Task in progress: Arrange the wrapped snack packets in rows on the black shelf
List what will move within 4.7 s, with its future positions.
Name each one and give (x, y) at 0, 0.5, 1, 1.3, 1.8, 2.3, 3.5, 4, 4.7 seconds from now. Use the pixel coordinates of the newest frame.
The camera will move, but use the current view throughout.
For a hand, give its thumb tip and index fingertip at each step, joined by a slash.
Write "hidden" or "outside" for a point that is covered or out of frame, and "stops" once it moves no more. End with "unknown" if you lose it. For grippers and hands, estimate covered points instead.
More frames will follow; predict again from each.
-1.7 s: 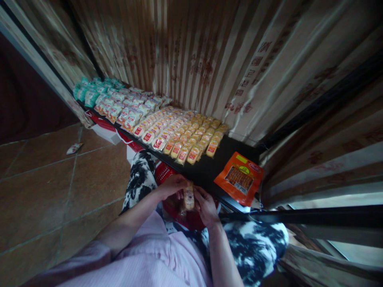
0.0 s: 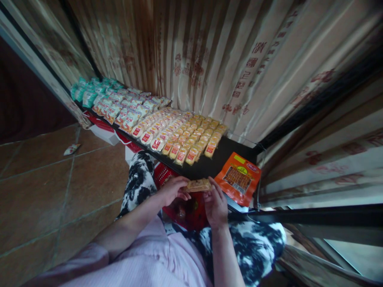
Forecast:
yellow biscuit packet with red label: (199, 186) (200, 187) (200, 188) (201, 186) (195, 187) (195, 183) (209, 157) (210, 153) (210, 151)
left hand: (188, 184)/(190, 182) (189, 185)/(193, 192) (190, 184)/(193, 187) (190, 180)/(192, 182) (194, 176)/(192, 181) (200, 175)/(198, 174) (205, 170)/(210, 165) (206, 165)/(212, 161) (204, 172)/(210, 160)
right hand: (211, 186)/(211, 179) (213, 185)/(210, 181) (214, 184)/(212, 192) (215, 183)/(212, 189) (206, 186)/(203, 184) (198, 186)/(197, 182) (209, 164)/(210, 163) (210, 161)/(210, 160) (211, 157)/(211, 157)

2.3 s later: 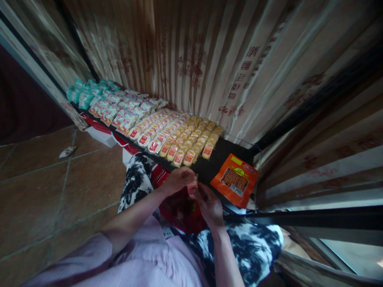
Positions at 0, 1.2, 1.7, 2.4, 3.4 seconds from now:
yellow biscuit packet with red label: (192, 186) (206, 159) (207, 155) stops
left hand: (197, 177)/(195, 177) (203, 172)/(207, 167) (204, 167)/(209, 163) (202, 174)/(207, 162) (203, 176)/(209, 162)
right hand: (195, 189)/(195, 184) (206, 166)/(207, 165) (207, 162)/(208, 162) (208, 159)/(208, 158) (210, 159)/(210, 157)

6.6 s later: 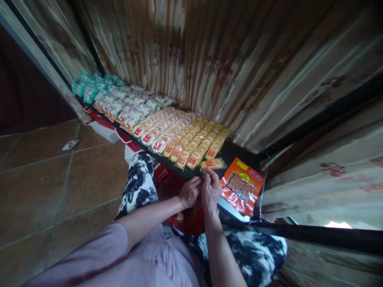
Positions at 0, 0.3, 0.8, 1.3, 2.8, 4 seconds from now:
yellow biscuit packet with red label: (214, 164) (213, 169) (217, 169) (216, 169) (212, 155) (212, 154)
left hand: (208, 192)/(209, 187) (205, 191)/(208, 187) (210, 174)/(212, 167) (207, 177)/(211, 172) (209, 173)/(215, 165) (213, 171)/(216, 163)
right hand: (209, 175)/(207, 169) (212, 176)/(210, 172) (214, 178)/(213, 172) (217, 175)/(222, 171) (213, 161)/(213, 160) (214, 162)/(214, 162)

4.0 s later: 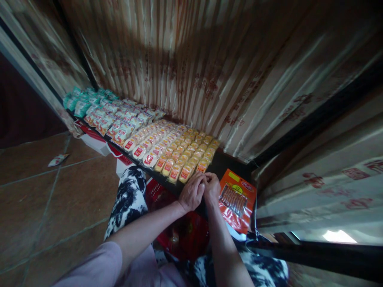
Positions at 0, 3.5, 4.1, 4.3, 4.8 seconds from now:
left hand: (203, 185)/(207, 177) (204, 191)/(208, 193) (190, 193)/(194, 184) (180, 184)/(180, 182) (177, 178)/(179, 178)
right hand: (205, 175)/(205, 175) (233, 182)/(223, 180) (195, 186)/(198, 181) (194, 180)/(194, 180) (184, 177)/(184, 179)

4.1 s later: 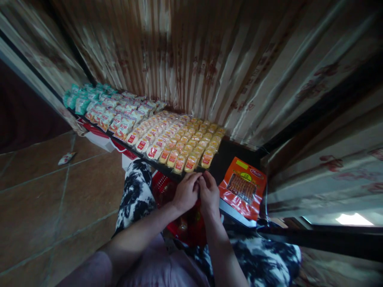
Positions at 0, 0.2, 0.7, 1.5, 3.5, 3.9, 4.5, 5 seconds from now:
yellow biscuit packet with red label: hidden hidden hidden hidden hidden (177, 206) (183, 195) (188, 193)
left hand: (197, 184)/(201, 174) (186, 174)/(186, 173) (183, 169)/(185, 169) (170, 170)/(172, 164) (181, 204)/(180, 206) (174, 205)/(175, 207) (178, 193)/(188, 189) (186, 185)/(195, 189)
right hand: (202, 176)/(205, 171) (201, 170)/(200, 170) (190, 167)/(190, 170) (179, 185)/(176, 176) (185, 200)/(181, 197) (185, 204)/(184, 200) (192, 206)/(193, 192) (199, 201)/(197, 193)

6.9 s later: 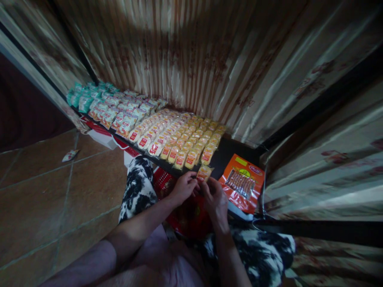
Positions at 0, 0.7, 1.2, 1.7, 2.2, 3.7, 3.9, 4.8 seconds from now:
yellow biscuit packet with red label: (203, 174) (206, 165) (206, 161) (206, 159) (205, 159) (203, 155) stops
left hand: (197, 182)/(200, 176) (198, 178)/(200, 166) (198, 177)/(203, 167) (199, 175)/(205, 168) (200, 174)/(205, 167) (198, 164)/(197, 150) stops
right hand: (205, 181)/(205, 178) (208, 171)/(208, 168) (208, 168)/(209, 166) (207, 167)/(208, 166) (206, 167)/(208, 165) (209, 151)/(218, 146) (209, 149)/(216, 143) (217, 146)/(219, 143)

